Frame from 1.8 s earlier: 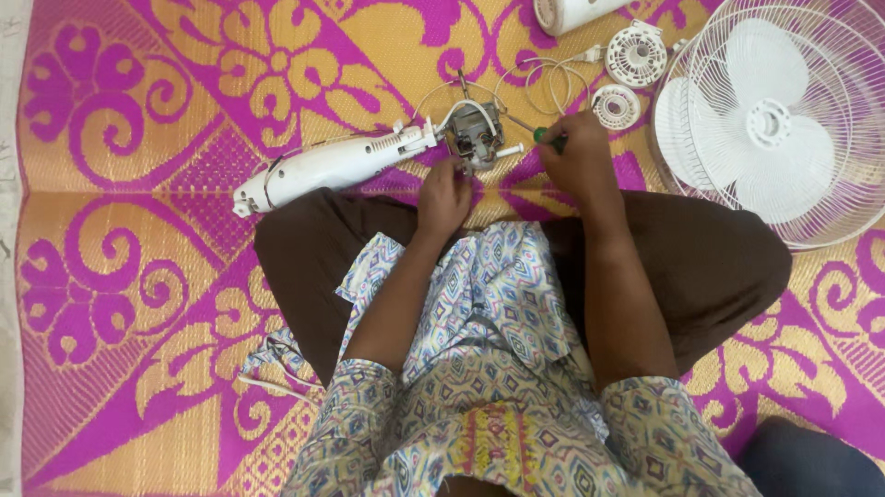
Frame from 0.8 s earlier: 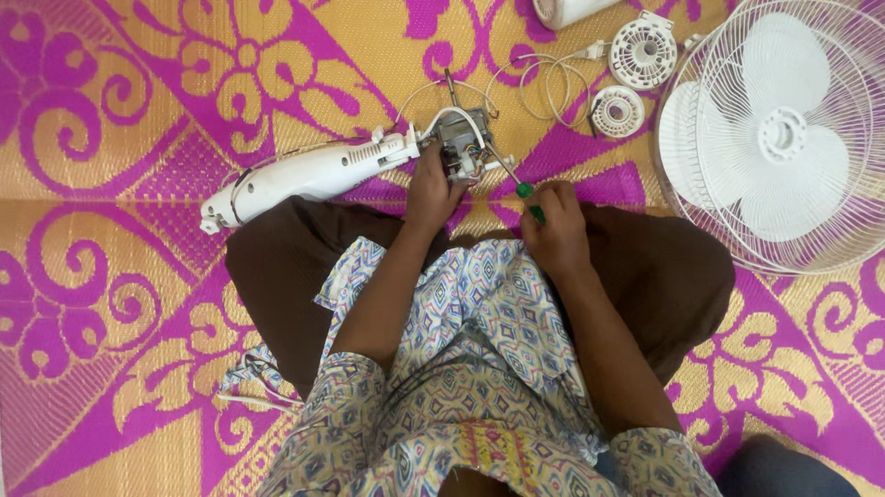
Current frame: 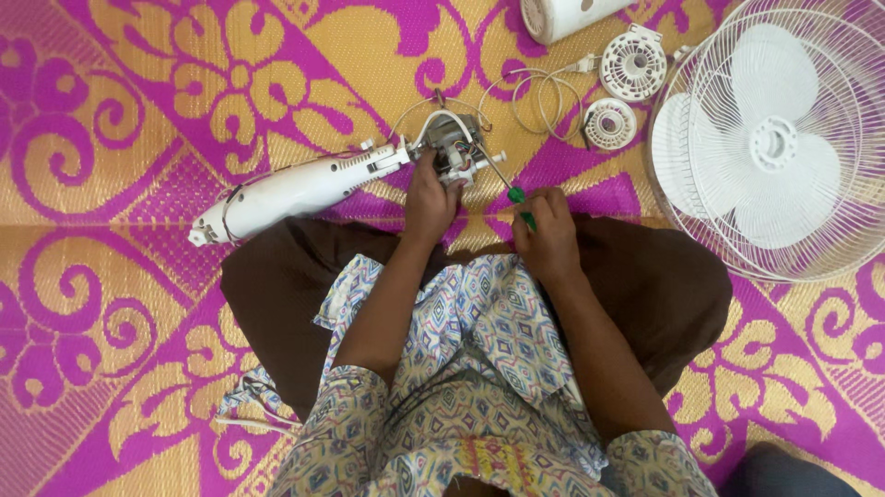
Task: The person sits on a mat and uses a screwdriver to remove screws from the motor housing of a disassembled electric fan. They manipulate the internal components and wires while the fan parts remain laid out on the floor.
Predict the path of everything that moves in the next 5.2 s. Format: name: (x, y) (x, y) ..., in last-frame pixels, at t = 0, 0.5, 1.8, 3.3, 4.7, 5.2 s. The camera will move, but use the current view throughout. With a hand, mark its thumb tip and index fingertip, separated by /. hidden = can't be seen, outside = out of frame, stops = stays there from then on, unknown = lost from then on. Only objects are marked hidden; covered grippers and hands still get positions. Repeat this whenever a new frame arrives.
right hand: (518, 214)/(523, 207) (517, 210)/(523, 202) (511, 212)/(507, 194) (505, 200)/(511, 183) (500, 199)/(496, 196) (506, 201)/(512, 183)

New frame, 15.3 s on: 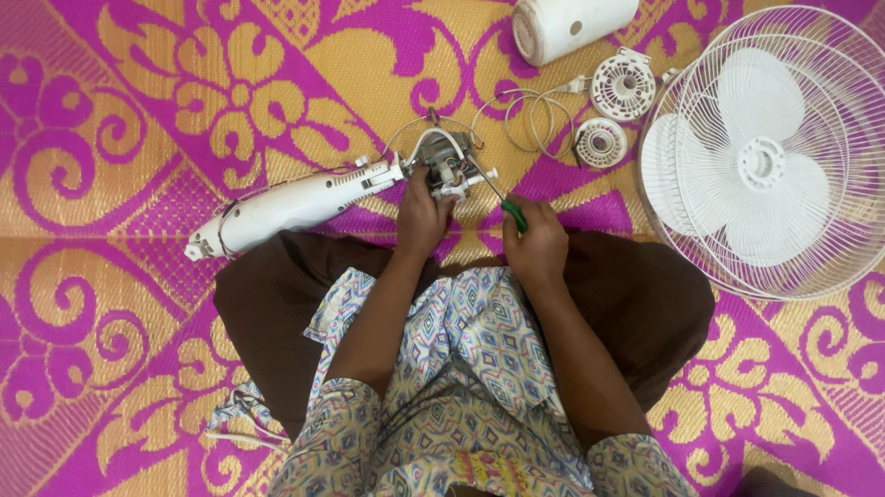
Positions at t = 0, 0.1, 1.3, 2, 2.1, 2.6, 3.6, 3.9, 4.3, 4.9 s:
green-handled screwdriver: (501, 197) (501, 197) (498, 201) (497, 203) (497, 203) (496, 202) (529, 159) (494, 139) stops
right hand: (507, 214)/(511, 196) (507, 214)/(511, 196) (503, 216)/(510, 200) (503, 214)/(507, 200) (506, 215)/(507, 204) (500, 217)/(504, 199) (520, 177)/(523, 177) (485, 158)/(503, 153) (475, 159)/(493, 161) (479, 162)/(493, 159)

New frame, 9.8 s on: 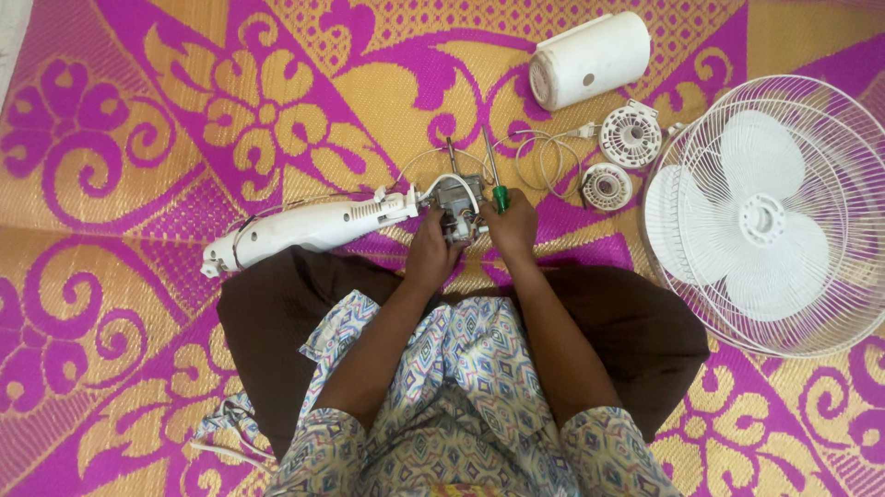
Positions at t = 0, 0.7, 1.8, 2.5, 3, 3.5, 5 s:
left hand: (464, 243)/(440, 208) (466, 242)/(440, 209) (465, 243)/(441, 212) (466, 244)/(443, 212) (465, 244)/(441, 211) (464, 244)/(440, 212) (417, 243)/(400, 203)

